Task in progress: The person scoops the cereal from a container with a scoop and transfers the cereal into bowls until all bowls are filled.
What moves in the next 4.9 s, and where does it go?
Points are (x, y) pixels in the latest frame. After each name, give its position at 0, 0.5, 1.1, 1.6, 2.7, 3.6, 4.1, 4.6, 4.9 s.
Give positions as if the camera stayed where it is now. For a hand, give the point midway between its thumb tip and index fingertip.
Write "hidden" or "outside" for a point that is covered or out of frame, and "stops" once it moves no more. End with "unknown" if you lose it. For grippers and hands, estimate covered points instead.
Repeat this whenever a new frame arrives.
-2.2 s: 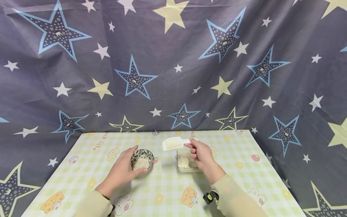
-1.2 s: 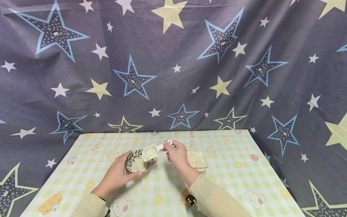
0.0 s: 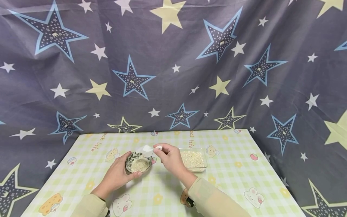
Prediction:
white plastic scoop: (150, 150) (151, 151) (188, 140) (204, 147) (201, 151) (201, 155) (201, 153) (201, 150) (199, 147)
left hand: (132, 160) (132, 160) (148, 156) (168, 156) (176, 155) stops
right hand: (149, 148) (152, 146) (194, 135) (208, 140) (202, 144) (205, 148) (207, 149) (208, 146) (207, 145)

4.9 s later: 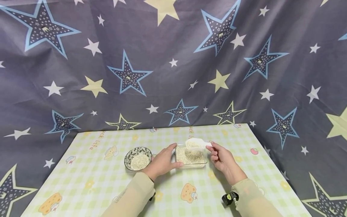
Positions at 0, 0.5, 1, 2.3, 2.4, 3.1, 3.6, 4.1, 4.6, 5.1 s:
white plastic scoop: (199, 143) (198, 143) (191, 141) (149, 151) (150, 151) (148, 149) (144, 153) (155, 143) (191, 135) (201, 141)
left hand: (175, 152) (175, 151) (144, 153) (132, 156) (132, 155) (132, 155) (132, 155) (133, 156) (141, 152) (167, 154)
right hand: (206, 141) (206, 141) (200, 138) (155, 142) (154, 142) (147, 145) (141, 156) (154, 141) (195, 130) (205, 136)

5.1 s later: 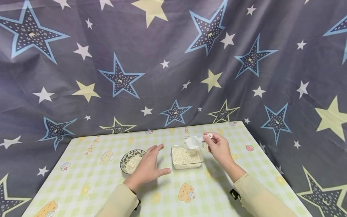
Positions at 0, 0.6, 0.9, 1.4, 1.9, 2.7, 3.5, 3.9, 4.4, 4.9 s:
white plastic scoop: (196, 141) (192, 144) (193, 145) (192, 147) (194, 149) (193, 151) (192, 151) (196, 145) stops
left hand: (163, 156) (172, 152) stops
right hand: (199, 135) (194, 136) (194, 137) (194, 138) (195, 141) (195, 144) (197, 144) (203, 141) stops

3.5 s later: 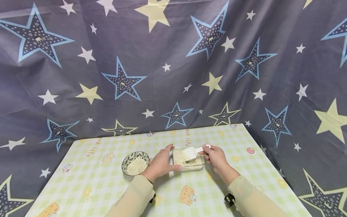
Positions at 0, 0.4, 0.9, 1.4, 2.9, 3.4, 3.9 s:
white plastic scoop: (194, 153) (197, 147) (198, 144) (197, 145) (151, 151) (146, 154) (148, 151)
left hand: (173, 155) (173, 154) (173, 155) (173, 154) (128, 163) stops
right hand: (198, 146) (204, 143) (204, 143) (204, 142) (158, 143) (148, 148) (149, 147)

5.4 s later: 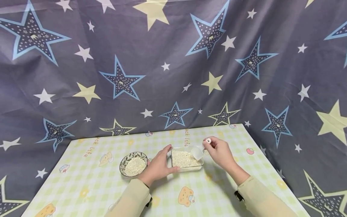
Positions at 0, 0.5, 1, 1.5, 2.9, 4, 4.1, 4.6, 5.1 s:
white plastic scoop: (200, 150) (197, 154) (195, 155) (195, 154) (197, 149) (177, 143) (173, 143) (152, 149) (144, 154)
right hand: (198, 142) (198, 146) (198, 147) (200, 147) (204, 144) (185, 138) (181, 138) (160, 143) (148, 147)

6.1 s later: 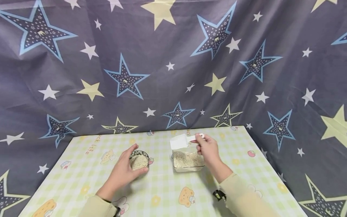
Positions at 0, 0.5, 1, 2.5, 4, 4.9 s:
white plastic scoop: (183, 141) (198, 148) (198, 150) (193, 156) (197, 148) (161, 148)
left hand: (139, 155) (166, 157) (171, 156) (173, 155) (172, 154) (129, 158)
right hand: (190, 135) (204, 141) (203, 143) (197, 149) (204, 145) (170, 142)

